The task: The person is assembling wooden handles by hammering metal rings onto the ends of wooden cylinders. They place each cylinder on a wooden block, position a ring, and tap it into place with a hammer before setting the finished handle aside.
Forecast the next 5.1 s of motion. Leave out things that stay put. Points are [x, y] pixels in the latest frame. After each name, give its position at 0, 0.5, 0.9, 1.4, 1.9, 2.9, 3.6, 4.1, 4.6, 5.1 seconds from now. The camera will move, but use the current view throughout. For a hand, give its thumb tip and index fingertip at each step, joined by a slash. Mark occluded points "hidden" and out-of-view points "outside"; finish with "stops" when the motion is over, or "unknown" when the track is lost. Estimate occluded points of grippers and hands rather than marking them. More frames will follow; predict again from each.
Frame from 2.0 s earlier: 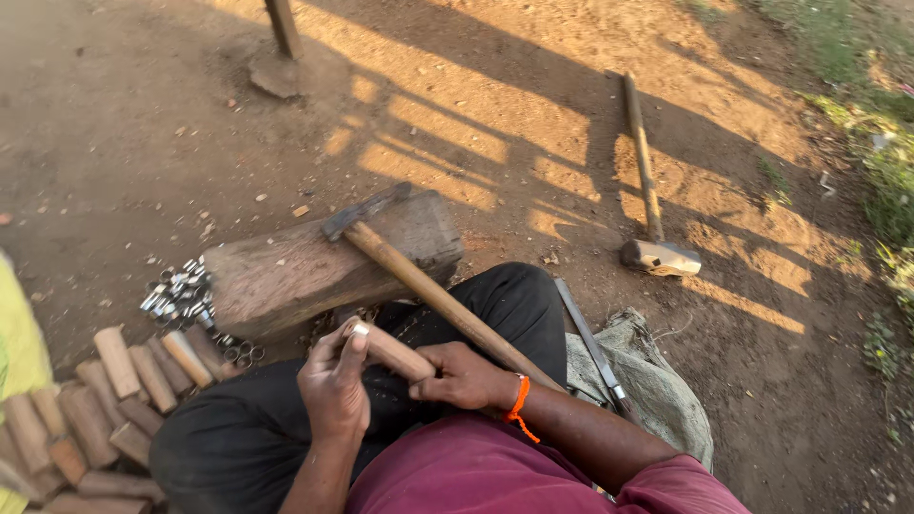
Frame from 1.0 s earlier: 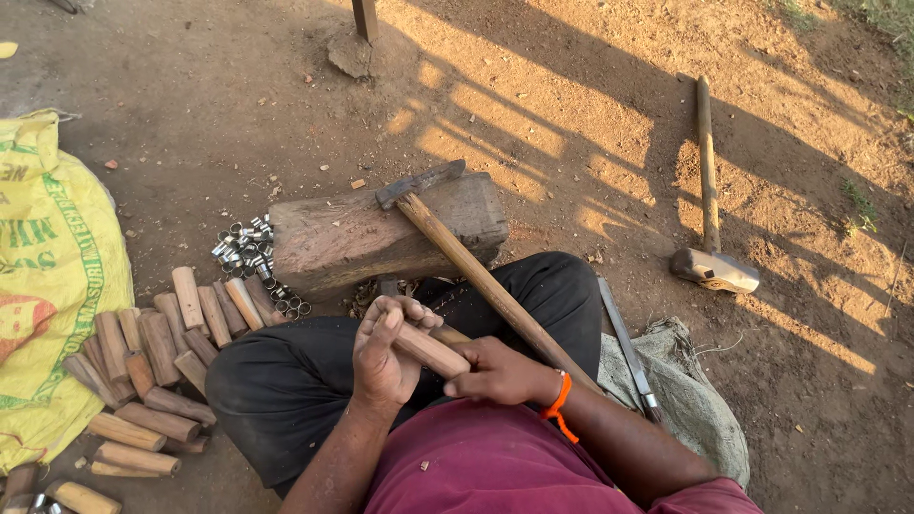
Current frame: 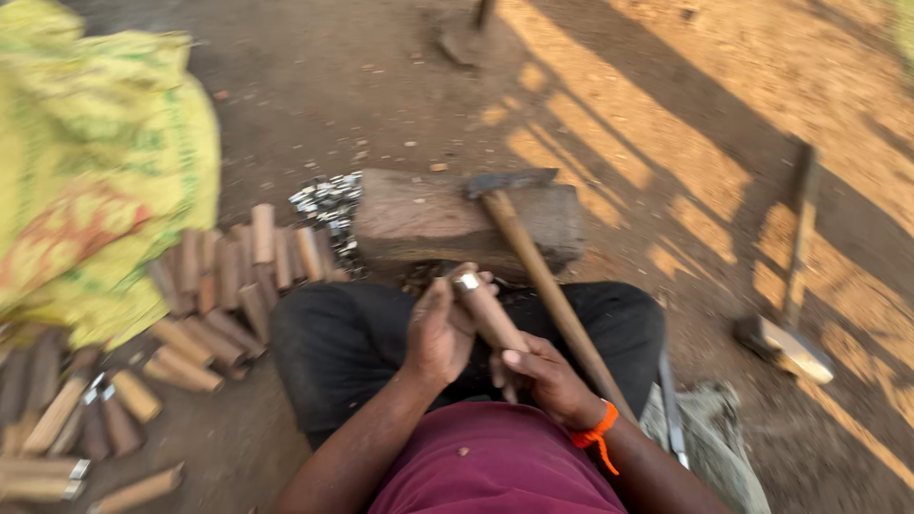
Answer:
wooden handle with metal ring: [490, 316] [500, 325] [512, 330] [473, 346] [465, 325] [509, 315] [482, 305] [486, 312] [490, 342] [505, 312]
left hand: [436, 285]/[468, 270] [451, 299]/[460, 307] [464, 333]/[458, 333] [441, 314]/[434, 318] [441, 287]/[434, 288] [485, 345]/[480, 344] [442, 306]/[434, 311] [464, 296]/[459, 300] [496, 355]/[503, 362] [472, 313]/[466, 317]
right hand: [505, 353]/[489, 349] [512, 349]/[521, 326] [539, 318]/[523, 302] [495, 368]/[478, 359] [486, 363]/[488, 304] [509, 304]/[502, 299] [510, 302]/[508, 293] [482, 336]/[479, 304] [493, 354]/[482, 330] [499, 335]/[504, 275]

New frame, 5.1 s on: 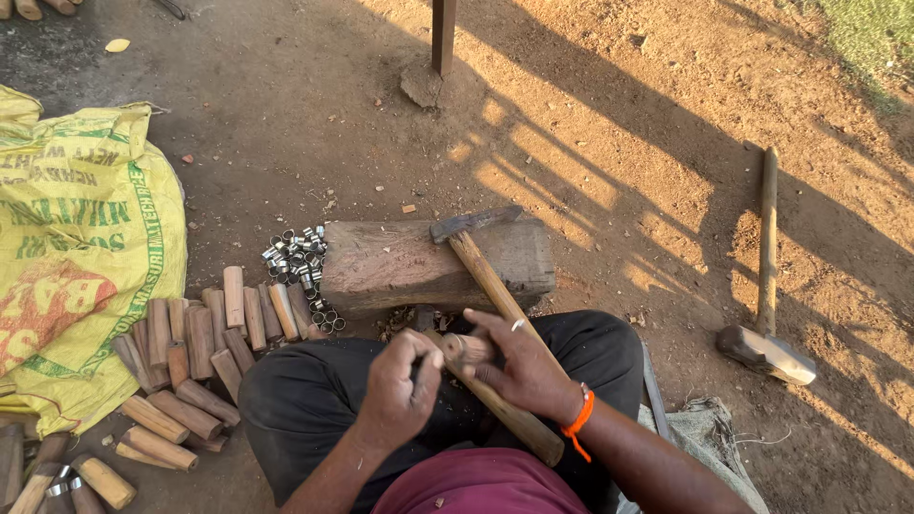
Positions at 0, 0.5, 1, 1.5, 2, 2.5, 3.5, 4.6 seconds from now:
wooden handle with metal ring: [471, 350] [450, 368] [426, 420] [442, 401] [445, 363] [439, 387] [434, 402] [387, 244]
left hand: [437, 357]/[432, 361] [446, 378]/[437, 369] [442, 402]/[443, 394] [433, 379]/[430, 364] [450, 420]/[442, 420] [415, 341]/[405, 342] [383, 322]/[379, 329] [281, 281]/[303, 257]
right hand: [469, 374]/[466, 312] [452, 394]/[446, 347] [433, 380]/[414, 390] [450, 445]/[433, 369] [431, 352]/[427, 307] [468, 398]/[435, 386] [451, 395]/[425, 359] [393, 253]/[407, 192]

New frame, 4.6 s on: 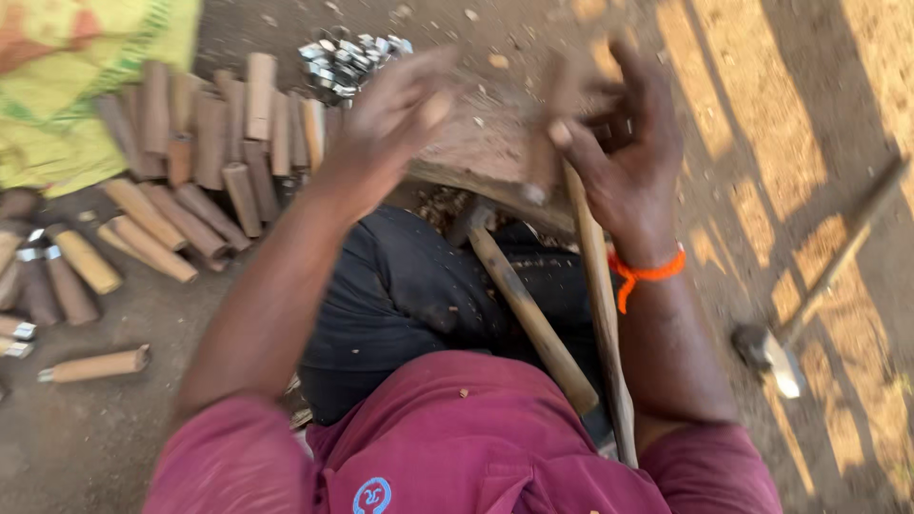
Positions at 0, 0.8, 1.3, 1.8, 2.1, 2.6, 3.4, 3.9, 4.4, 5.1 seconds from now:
wooden handle with metal ring: [551, 128] [480, 114] [483, 129] [481, 129] [479, 128] [479, 134] stops
long-handled hammer with pointed blade: [600, 286] [610, 280] [590, 274] [581, 268] [598, 257] [589, 275] [590, 264] [575, 261] [573, 258] [587, 253]
left hand: [417, 121]/[432, 87] [477, 64]/[505, 85] [495, 86]/[500, 117] [493, 92]/[497, 125] [492, 86]/[499, 113] [485, 80]/[499, 107] [483, 81]/[494, 106] [479, 78]/[490, 98] [481, 80]/[493, 106] [484, 89]/[489, 100]
right hand: [556, 146]/[620, 70] [594, 278]/[613, 208] [558, 279]/[590, 186] [558, 273]/[573, 184] [563, 264]/[595, 171] [564, 271]/[581, 192] [554, 267]/[566, 187] [549, 263]/[558, 182] [549, 260]/[555, 183] [563, 255]/[578, 175]

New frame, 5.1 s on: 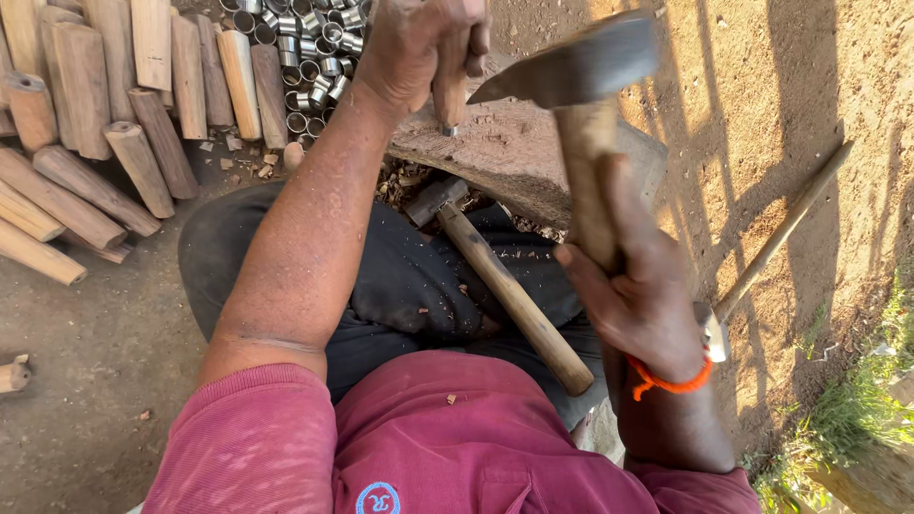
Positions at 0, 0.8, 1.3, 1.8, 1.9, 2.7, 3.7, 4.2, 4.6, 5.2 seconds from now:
wooden handle with metal ring: [451, 71] [446, 71] [449, 75] [444, 67] [447, 70] [452, 71] [568, 124] [566, 147] [404, 24] [462, 124]
long-handled hammer with pointed blade: [603, 264] [590, 262] [583, 274] [617, 275] [567, 262] [665, 311] [689, 306] [676, 296] [639, 286] [653, 263]
left hand: [472, 5]/[474, 19] outside/[471, 21] outside/[474, 31] outside/[475, 12] outside/[475, 14] outside [590, 140]/[586, 83] [603, 167]/[583, 123] [451, 43]/outside [489, 135]/[480, 109]
right hand: [563, 252]/[613, 172] [549, 246]/[587, 155] [554, 262]/[583, 183] [573, 248]/[622, 163] [536, 245]/[544, 169] [624, 284]/[675, 213] [633, 252]/[700, 187] [635, 251]/[678, 194] [622, 232]/[631, 199] [613, 240]/[646, 181]

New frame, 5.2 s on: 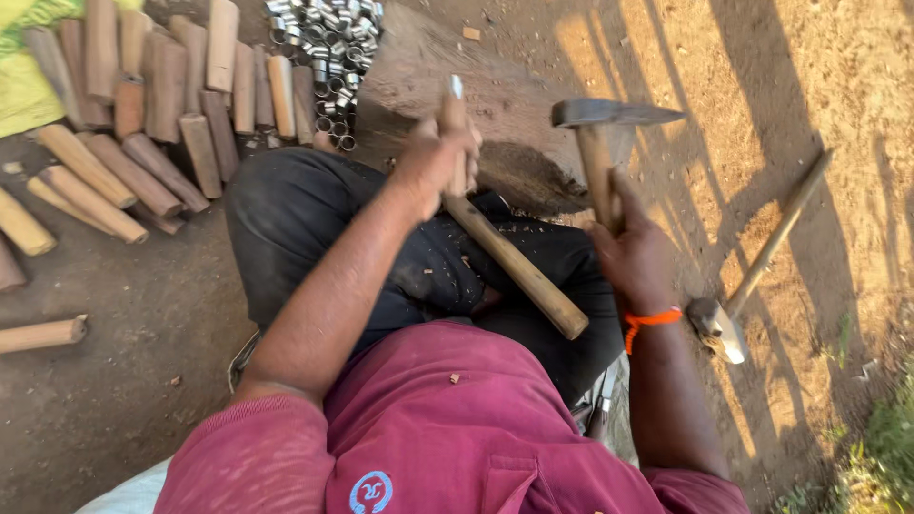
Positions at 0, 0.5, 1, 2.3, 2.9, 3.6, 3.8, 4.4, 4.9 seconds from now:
wooden handle with metal ring: [454, 137] [462, 165] [455, 209] [467, 148] [458, 136] [466, 83] [474, 71] [460, 78] [542, 217]
long-handled hammer with pointed blade: [611, 228] [607, 250] stops
short hammer with block head: [510, 258] [508, 278] [534, 293] [555, 152] [572, 152] [585, 192] [784, 153] [526, 232] [527, 225]
left hand: [476, 143]/[469, 126] [476, 152]/[482, 159] [455, 182]/[471, 197] [484, 136]/[485, 143] [485, 126]/[471, 136] [476, 94]/[471, 76] [476, 92]/[466, 80] [471, 106]/[458, 85] [527, 218]/[524, 181]
right hand: [588, 228]/[609, 174] [497, 288]/[496, 236] [546, 355]/[549, 279] [541, 182]/[541, 85] [563, 195]/[581, 99] [584, 214]/[618, 117] [654, 188]/[785, 108] [508, 228]/[534, 154] [540, 200]/[553, 187]

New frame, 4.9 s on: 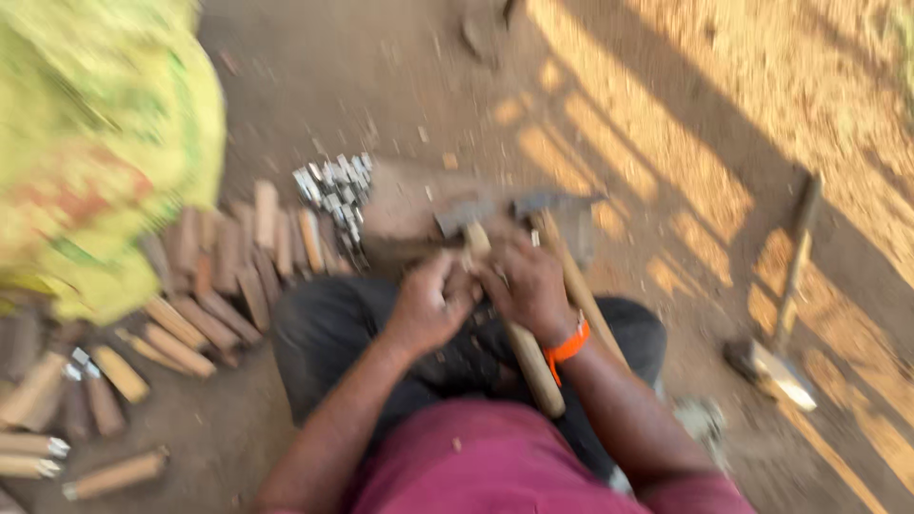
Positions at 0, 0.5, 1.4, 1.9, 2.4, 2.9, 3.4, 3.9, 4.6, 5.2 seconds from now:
wooden handle with metal ring: [460, 274] [484, 292] [314, 284] [51, 405] outside stops
left hand: [477, 285]/[468, 259] [483, 294]/[470, 268] [360, 274]/[336, 257] [76, 376]/[91, 383] outside [349, 262]/[336, 257] [362, 261]/[350, 254] [357, 259]/[339, 250] [353, 272]/[314, 228] [361, 282]/[332, 280]
right hand: [476, 268]/[481, 255] [496, 278]/[499, 270] [600, 273]/[595, 266] [603, 257]/[607, 244] [601, 254]/[602, 242] [573, 244]/[582, 231] [561, 247]/[567, 242] [576, 258]/[579, 256] [590, 287]/[598, 290] [591, 291]/[597, 293]

